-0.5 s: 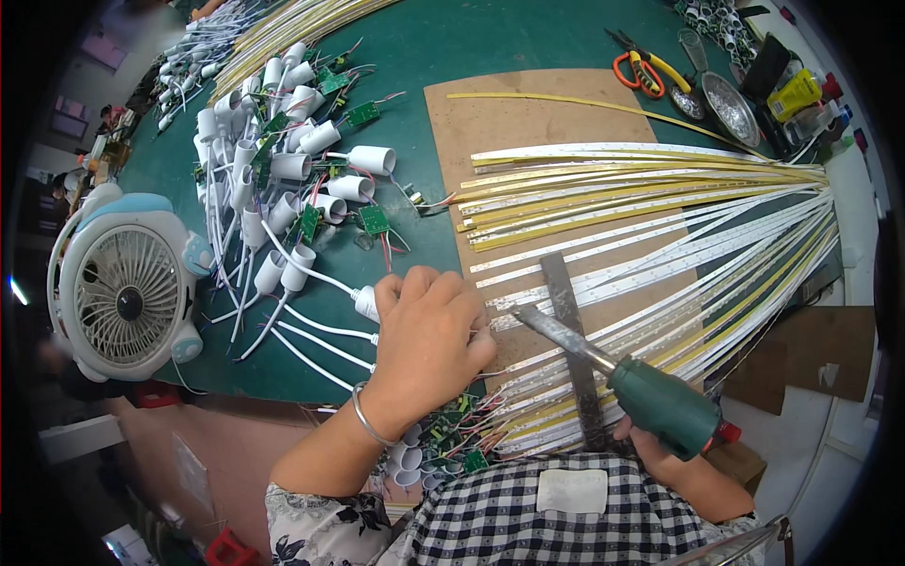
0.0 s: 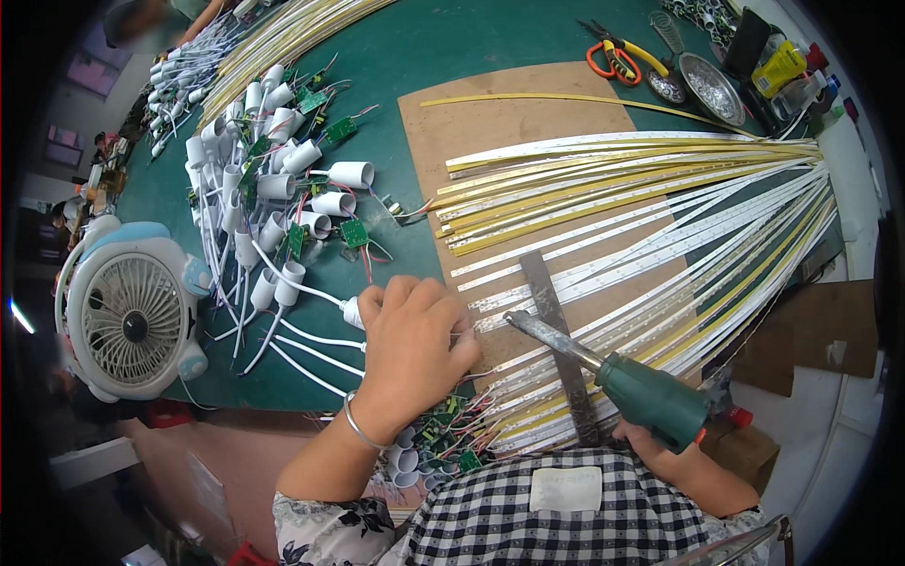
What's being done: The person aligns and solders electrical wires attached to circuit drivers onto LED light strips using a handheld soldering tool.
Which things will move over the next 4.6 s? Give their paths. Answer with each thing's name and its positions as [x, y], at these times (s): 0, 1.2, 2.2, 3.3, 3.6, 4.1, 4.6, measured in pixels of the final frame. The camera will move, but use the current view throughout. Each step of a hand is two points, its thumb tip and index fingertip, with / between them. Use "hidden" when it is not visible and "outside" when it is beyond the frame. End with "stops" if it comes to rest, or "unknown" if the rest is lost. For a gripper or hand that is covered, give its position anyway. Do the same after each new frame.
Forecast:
green soldering gun: [633, 389] [629, 384] [617, 389] [647, 381] [650, 378] [667, 374] [674, 377]
left hand: [462, 336]/[456, 331] [463, 334]/[460, 331] [466, 331]/[463, 326] [461, 335]/[459, 323] [449, 316]/[451, 309] [445, 347]/[477, 327] [451, 344]/[477, 323]
right hand: [621, 420]/[620, 396] [612, 428]/[614, 394] [600, 430]/[599, 396] [623, 420]/[620, 393] [631, 419]/[622, 377] [650, 415]/[644, 366] [655, 415]/[650, 366]

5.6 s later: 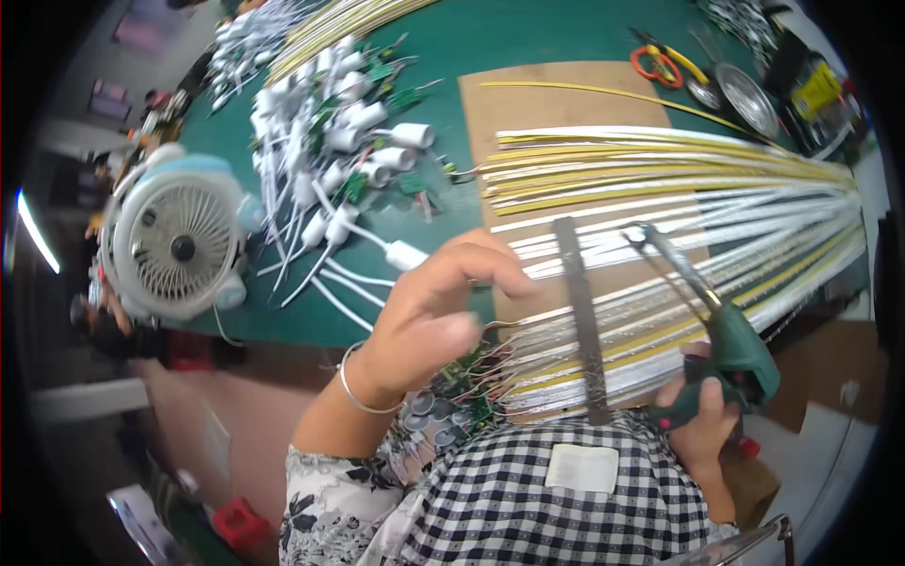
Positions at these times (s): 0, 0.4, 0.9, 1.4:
green soldering gun: [733, 347] [739, 308] [701, 374] [725, 318]
left hand: [464, 324]/[522, 293] [197, 563]/outside outside outside
right hand: [711, 377]/[700, 342] [720, 360]/[701, 330] [723, 358]/[704, 331] [707, 357]/[690, 326]

